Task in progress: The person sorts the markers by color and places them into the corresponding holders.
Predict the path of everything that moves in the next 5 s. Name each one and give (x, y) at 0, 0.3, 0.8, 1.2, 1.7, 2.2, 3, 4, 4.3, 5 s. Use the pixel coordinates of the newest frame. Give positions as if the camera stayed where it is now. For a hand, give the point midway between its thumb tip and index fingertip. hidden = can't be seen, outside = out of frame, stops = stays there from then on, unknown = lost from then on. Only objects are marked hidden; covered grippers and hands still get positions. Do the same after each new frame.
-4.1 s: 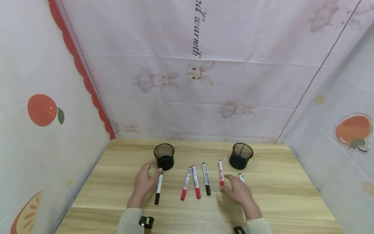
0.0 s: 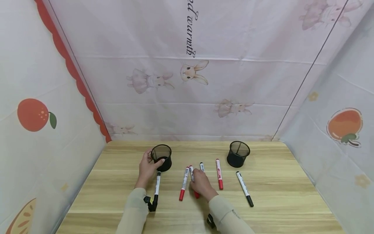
red-capped white marker: (194, 181) (194, 181) (194, 181) (194, 178) (193, 177) (193, 172) (190, 163) (187, 157) (185, 153) (180, 148)
right hand: (190, 178) (189, 178) (190, 180) (190, 175) (188, 174) (188, 169) (188, 161) (185, 156) (183, 153) (179, 149)

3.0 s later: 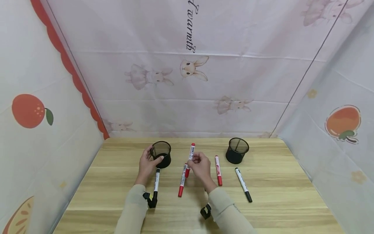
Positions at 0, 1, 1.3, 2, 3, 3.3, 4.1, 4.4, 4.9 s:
red-capped white marker: (190, 160) (186, 154) (185, 150) (180, 145) (173, 149) (171, 150) (168, 152) (164, 154) (163, 154)
right hand: (188, 159) (185, 153) (182, 150) (178, 146) (172, 149) (170, 150) (167, 153) (167, 153) (170, 156)

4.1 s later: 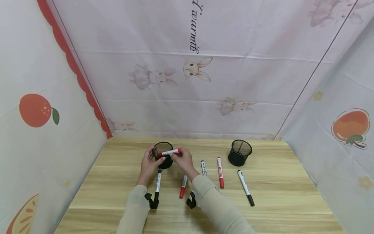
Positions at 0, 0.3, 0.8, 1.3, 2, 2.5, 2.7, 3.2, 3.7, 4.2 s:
right hand: (169, 154) (169, 154) (172, 157) (176, 161) (181, 171) (182, 175) (183, 176) (184, 176) (183, 176) (181, 171)

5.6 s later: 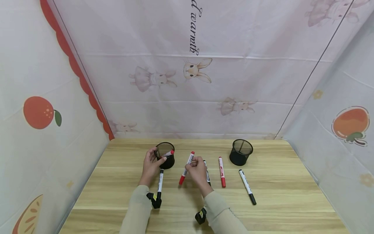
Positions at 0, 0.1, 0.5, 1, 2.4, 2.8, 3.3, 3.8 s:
red-capped white marker: (187, 168) (187, 167) (186, 163) (184, 157) (183, 151) (183, 149) (179, 148) (175, 150)
right hand: (187, 163) (187, 162) (186, 159) (184, 154) (183, 150) (184, 149) (181, 148) (177, 150)

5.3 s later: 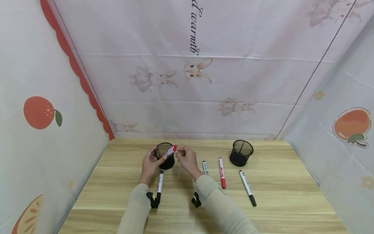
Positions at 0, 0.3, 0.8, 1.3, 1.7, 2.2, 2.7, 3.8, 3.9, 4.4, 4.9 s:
right hand: (174, 151) (173, 155) (174, 163) (176, 167) (180, 170) (187, 170) (193, 170) (205, 170) (205, 170) (211, 170) (214, 169)

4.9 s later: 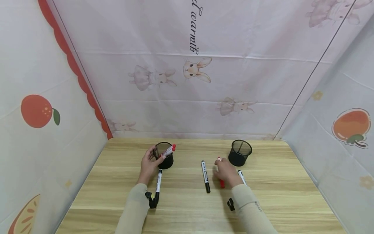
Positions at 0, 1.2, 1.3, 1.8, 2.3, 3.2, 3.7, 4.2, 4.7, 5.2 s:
red-capped marker with red lettering: (221, 172) (220, 170) (219, 170) (218, 170) (214, 171) (203, 168) (197, 169) (196, 162) (191, 159) (189, 156)
right hand: (213, 168) (214, 165) (213, 165) (211, 165) (207, 166) (198, 163) (193, 162) (196, 157) (191, 153) (188, 151)

